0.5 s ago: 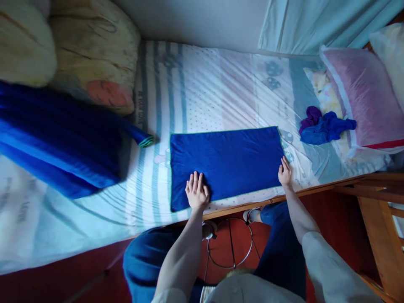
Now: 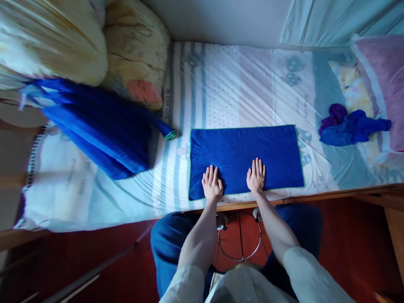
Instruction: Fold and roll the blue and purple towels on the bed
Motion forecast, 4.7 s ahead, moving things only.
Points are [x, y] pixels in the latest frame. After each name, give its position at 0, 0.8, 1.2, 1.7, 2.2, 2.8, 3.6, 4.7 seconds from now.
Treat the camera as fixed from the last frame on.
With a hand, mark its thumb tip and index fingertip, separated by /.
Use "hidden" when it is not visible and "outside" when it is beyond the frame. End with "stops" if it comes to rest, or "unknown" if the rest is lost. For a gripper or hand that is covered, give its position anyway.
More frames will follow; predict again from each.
left hand: [218, 179]/[216, 167] [250, 173]/[254, 163] [195, 174]/[199, 166] [246, 161]/[247, 150] [199, 142]/[190, 133] [204, 144]/[196, 134] [225, 166]/[223, 154] [225, 166]/[223, 154]
right hand: [249, 170]/[251, 159] [251, 170]/[251, 160] [249, 170]/[251, 159] [249, 170]/[252, 159] [249, 170]/[252, 159] [249, 170]/[252, 159] [237, 167]/[235, 156] [228, 153]/[226, 142]

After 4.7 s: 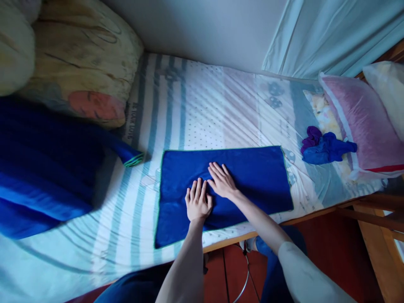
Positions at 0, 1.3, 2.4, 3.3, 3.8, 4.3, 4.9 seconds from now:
blue towel with green trim: [227, 189] [227, 189] [227, 189] [229, 185] [242, 192] [286, 239] hidden
left hand: [208, 194]/[206, 179] [208, 194]/[206, 179] [233, 181]/[235, 170] [236, 146]/[234, 146] [235, 142]/[235, 139] [195, 133]/[203, 135] unknown
right hand: [212, 177]/[209, 165] [266, 169]/[268, 158] [238, 225]/[234, 224] [242, 221]/[237, 223] [258, 239]/[250, 235] [380, 282]/[340, 250] unknown

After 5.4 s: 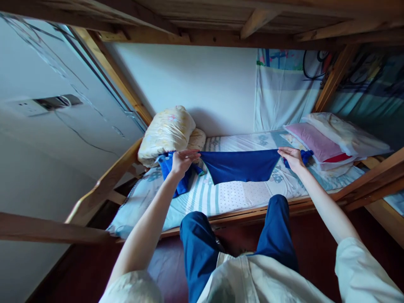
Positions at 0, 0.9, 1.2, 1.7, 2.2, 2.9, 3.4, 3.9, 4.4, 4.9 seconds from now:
blue towel with green trim: [240, 166] [236, 166] [235, 167] [237, 184] [237, 190] [237, 190] [237, 192] stops
left hand: [201, 154]/[198, 152] [210, 158]/[206, 157] [211, 176]/[208, 173] [219, 204]/[215, 200] [215, 211]/[212, 209] [219, 184]/[217, 186] [236, 176]/[239, 176] [241, 175]/[242, 176] [240, 174]/[241, 174] [218, 180]/[217, 180]

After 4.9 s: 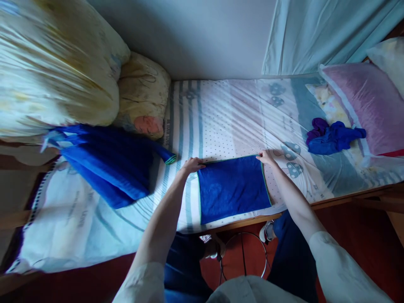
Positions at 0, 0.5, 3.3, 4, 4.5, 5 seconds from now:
left hand: [203, 165]/[202, 165] [218, 173]/[214, 163] [202, 221]/[201, 216] [200, 207]/[198, 206] [196, 211]/[196, 210] [197, 211]/[197, 211]
right hand: [256, 156]/[257, 156] [244, 170]/[243, 160] unknown

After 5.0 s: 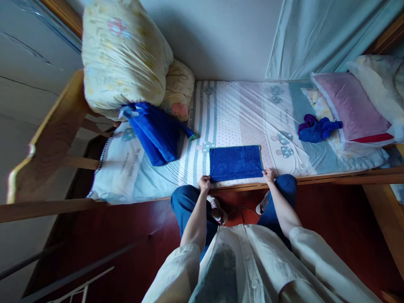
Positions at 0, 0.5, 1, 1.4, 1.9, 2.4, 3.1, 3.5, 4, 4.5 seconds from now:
left hand: [209, 177]/[209, 177] [209, 177]/[209, 178] [212, 178]/[212, 174] [216, 182]/[219, 174] [214, 181]/[219, 174] [213, 188]/[218, 181] [210, 174]/[210, 174] [209, 174]/[210, 175] [209, 174]/[209, 175] [219, 182]/[221, 174]
right hand: [262, 170]/[262, 171] [262, 171]/[262, 171] [261, 171]/[259, 169] [260, 177]/[255, 170] [261, 175]/[256, 171] [261, 181]/[257, 179] [260, 170]/[260, 172] [261, 171]/[264, 174] [260, 171]/[262, 174] [258, 177]/[254, 170]

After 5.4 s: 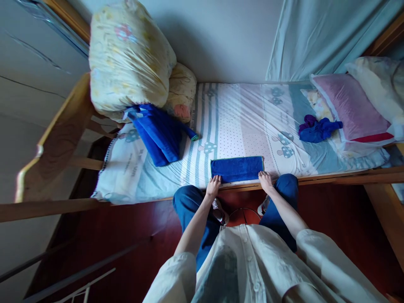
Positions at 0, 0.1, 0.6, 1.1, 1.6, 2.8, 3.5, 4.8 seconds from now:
left hand: [217, 183]/[222, 176] [216, 185]/[222, 179] [213, 181]/[217, 176] [212, 173]/[212, 173] [212, 173]/[212, 174] [217, 177]/[219, 170] [213, 186]/[219, 177] [212, 174]/[210, 172]
right hand: [262, 177]/[257, 173] [262, 180]/[257, 175] [262, 175]/[258, 172] [260, 169]/[263, 172] [259, 168]/[263, 172] [260, 172]/[256, 166] [262, 176]/[257, 174] [259, 168]/[262, 166]

